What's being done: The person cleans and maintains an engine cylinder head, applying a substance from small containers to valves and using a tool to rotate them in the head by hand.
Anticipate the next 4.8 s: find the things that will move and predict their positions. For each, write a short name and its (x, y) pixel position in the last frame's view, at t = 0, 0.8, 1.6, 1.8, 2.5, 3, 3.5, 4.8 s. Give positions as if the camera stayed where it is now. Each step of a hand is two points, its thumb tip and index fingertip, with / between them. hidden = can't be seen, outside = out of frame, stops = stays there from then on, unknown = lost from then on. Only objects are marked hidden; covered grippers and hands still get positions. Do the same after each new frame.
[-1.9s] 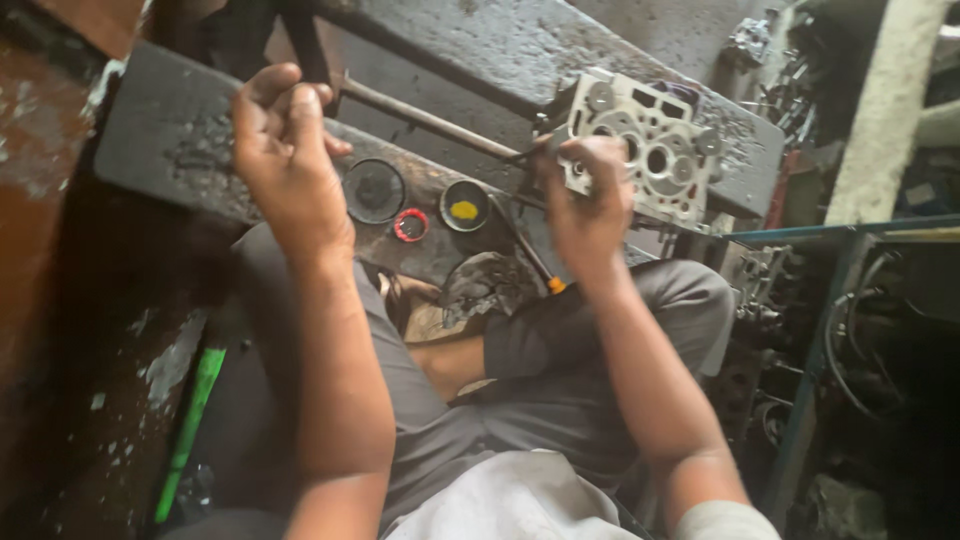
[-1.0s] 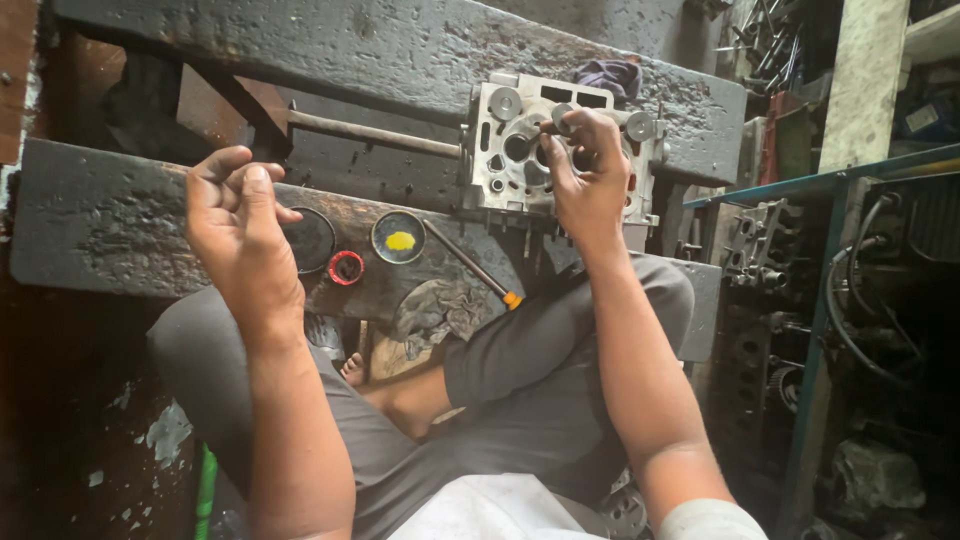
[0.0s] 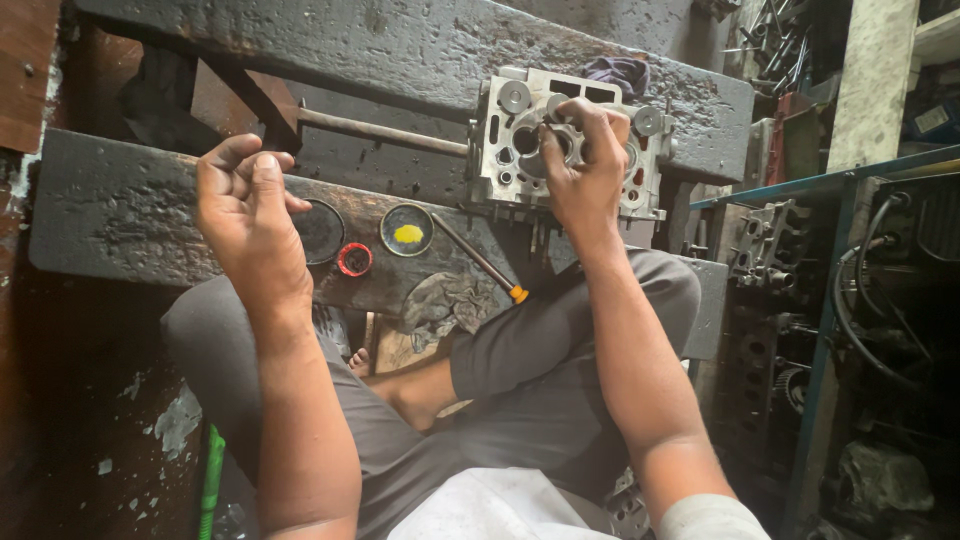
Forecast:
metal engine valve: (549, 123) (547, 116) (535, 140) (534, 138) (523, 140) stops
dirty gray rag: (446, 306) (446, 306) (446, 306) (446, 306) (446, 306) (446, 306) (449, 290) (503, 244)
left hand: (263, 158)/(254, 140) (262, 154)/(254, 137) (265, 155)/(256, 137) (264, 154)/(254, 137) (267, 157)/(258, 140) (282, 153)/(273, 133) (371, 175)/(366, 159) (481, 263)/(474, 266)
right hand: (545, 135)/(558, 110) (543, 133)/(551, 118) (524, 156)/(528, 142) (524, 157)/(531, 136) (533, 165)/(555, 113) (489, 241)/(481, 219) (476, 288)/(484, 279) (516, 233)/(520, 230)

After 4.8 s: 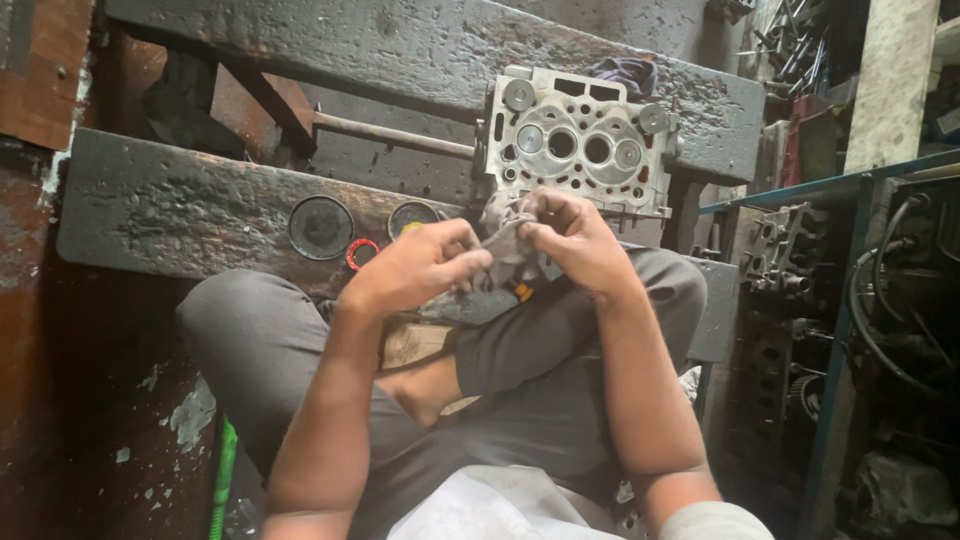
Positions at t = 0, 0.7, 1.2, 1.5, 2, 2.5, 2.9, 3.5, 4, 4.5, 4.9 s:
dirty gray rag: (507, 240) (512, 251) (485, 232) (473, 224) (488, 247) (502, 242) (553, 223) (530, 183) (530, 171) (536, 160) (544, 168)
left hand: (485, 259)/(478, 262) (505, 263)/(511, 207) (485, 208)/(494, 210) (472, 194)/(474, 207) (461, 192)/(459, 215) (484, 191)/(479, 194) (541, 272)/(531, 247) (510, 307)/(491, 280) (504, 313)/(484, 284) (502, 310)/(484, 281) (500, 307)/(482, 281)
right hand: (520, 230)/(524, 227) (530, 248)/(528, 227) (502, 237)/(493, 225) (519, 225)/(507, 211) (523, 218)/(506, 216) (535, 248)/(515, 241) (550, 189)/(533, 184) (552, 209)/(534, 178) (546, 210)/(527, 180) (542, 195)/(526, 168) (546, 193)/(532, 170)

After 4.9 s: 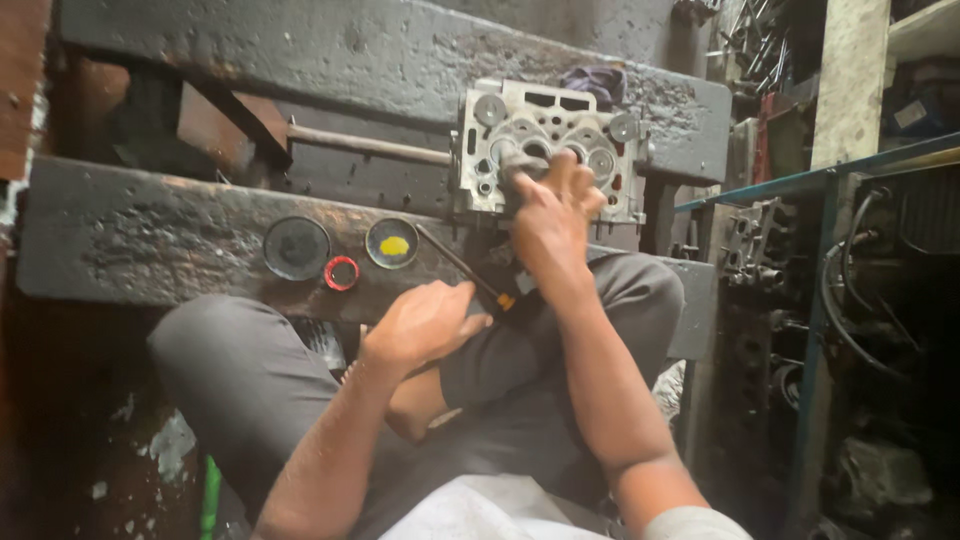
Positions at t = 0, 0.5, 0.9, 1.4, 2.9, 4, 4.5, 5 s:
dirty gray rag: (516, 180) (517, 187) (502, 167) (522, 189) (558, 212) (508, 177) (538, 176) (511, 162)
left hand: (484, 319)/(465, 294) (483, 323)/(463, 300) (481, 326)/(457, 307) (483, 322)/(458, 299) (479, 324)/(453, 304) (484, 323)/(462, 300) (496, 315)/(488, 281) (478, 301)/(484, 292)
right hand: (522, 204)/(507, 181) (524, 214)/(504, 187) (516, 209)/(503, 190) (521, 217)/(515, 190) (581, 169)/(577, 182) (517, 201)/(500, 178) (545, 204)/(525, 167) (523, 204)/(506, 174)

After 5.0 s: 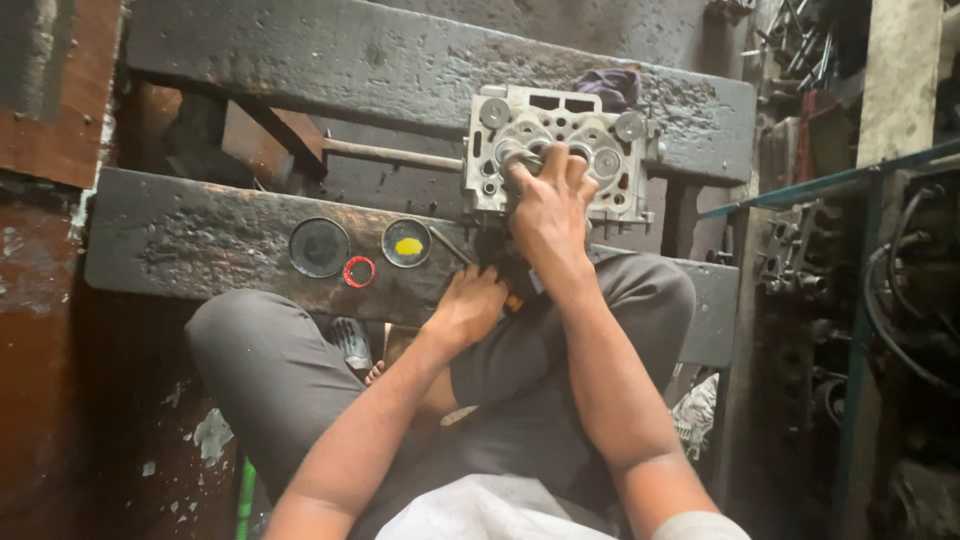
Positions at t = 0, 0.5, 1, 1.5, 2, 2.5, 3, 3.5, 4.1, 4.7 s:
dirty gray rag: (518, 172) (575, 190) (507, 221) (471, 249) (460, 268) (466, 259) (467, 254) (463, 244) (488, 237) (480, 252)
valve lapping stick with orange suction cup: (466, 261) (487, 276) (428, 249) (379, 256) (369, 279) (361, 265) (349, 261) (352, 255) (382, 267) (388, 270)
left hand: (493, 307)/(499, 299) (490, 311)/(510, 290) (450, 247)/(451, 219) (437, 248)/(437, 232) (434, 258)/(442, 273) (435, 254)/(431, 244) (440, 252)/(424, 244) (436, 241)/(416, 236) (432, 235)/(445, 254) (448, 256)/(441, 249)
right hand: (529, 211)/(513, 184) (574, 209)/(560, 178) (511, 258)/(496, 232) (485, 276)/(460, 247) (482, 288)/(447, 262) (484, 280)/(448, 237) (484, 278)/(452, 224) (482, 273)/(457, 236) (508, 268)/(474, 226) (480, 248)/(473, 239)

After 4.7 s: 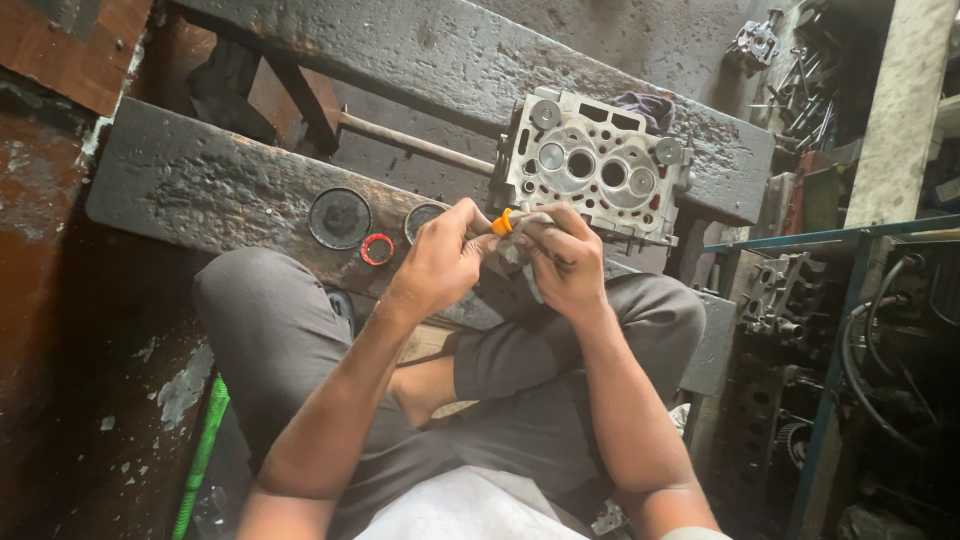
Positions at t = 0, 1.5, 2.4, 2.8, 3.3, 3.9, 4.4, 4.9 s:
dirty gray rag: (525, 240) (542, 229) (533, 244) (510, 257) (489, 271) (466, 281) (463, 288) (467, 296)
valve lapping stick with orange suction cup: (465, 240) (477, 245) (468, 237) (434, 203) (438, 184) (429, 179) (422, 181) (456, 195)
left hand: (489, 238)/(483, 230) (511, 250)/(515, 251) (503, 251)/(481, 236) (480, 233)/(492, 221) (445, 204)/(467, 182) (465, 211)/(457, 190) (460, 207)/(444, 187) (485, 218)/(460, 197)
right hand: (525, 236)/(522, 226) (543, 227)/(541, 228) (530, 240)/(531, 232) (528, 248)/(516, 240) (518, 249)/(513, 227) (496, 257)/(482, 237) (484, 261)/(472, 251) (472, 271)/(461, 259)

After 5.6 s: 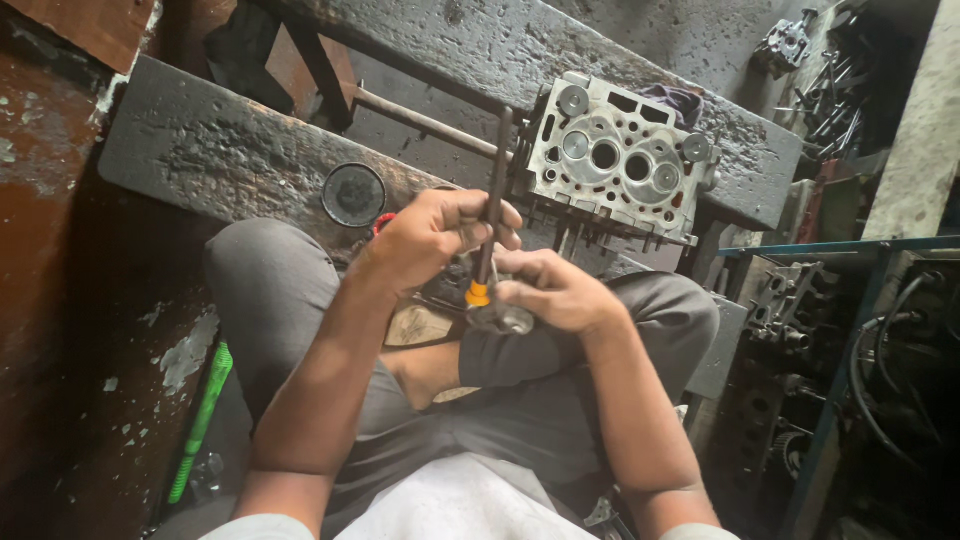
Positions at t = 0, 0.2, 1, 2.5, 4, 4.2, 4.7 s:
dirty gray rag: (495, 310) (492, 308) (500, 300) (568, 254) (518, 272) (513, 261) (520, 269)
valve lapping stick with orange suction cup: (494, 207) (487, 241) (476, 282) (540, 261) (610, 144) (610, 134) (604, 134)
left hand: (492, 234)/(516, 224) (498, 218)/(517, 197) (528, 238)/(545, 235) (533, 267)/(536, 275) (513, 313)/(508, 304) (515, 304)/(511, 300) (521, 286)/(521, 280)
right hand: (501, 286)/(479, 279) (472, 299)/(463, 294) (489, 267)/(490, 264) (591, 198)/(580, 213) (706, 70)/(689, 127) (693, 62)/(681, 129) (661, 62)/(658, 126)

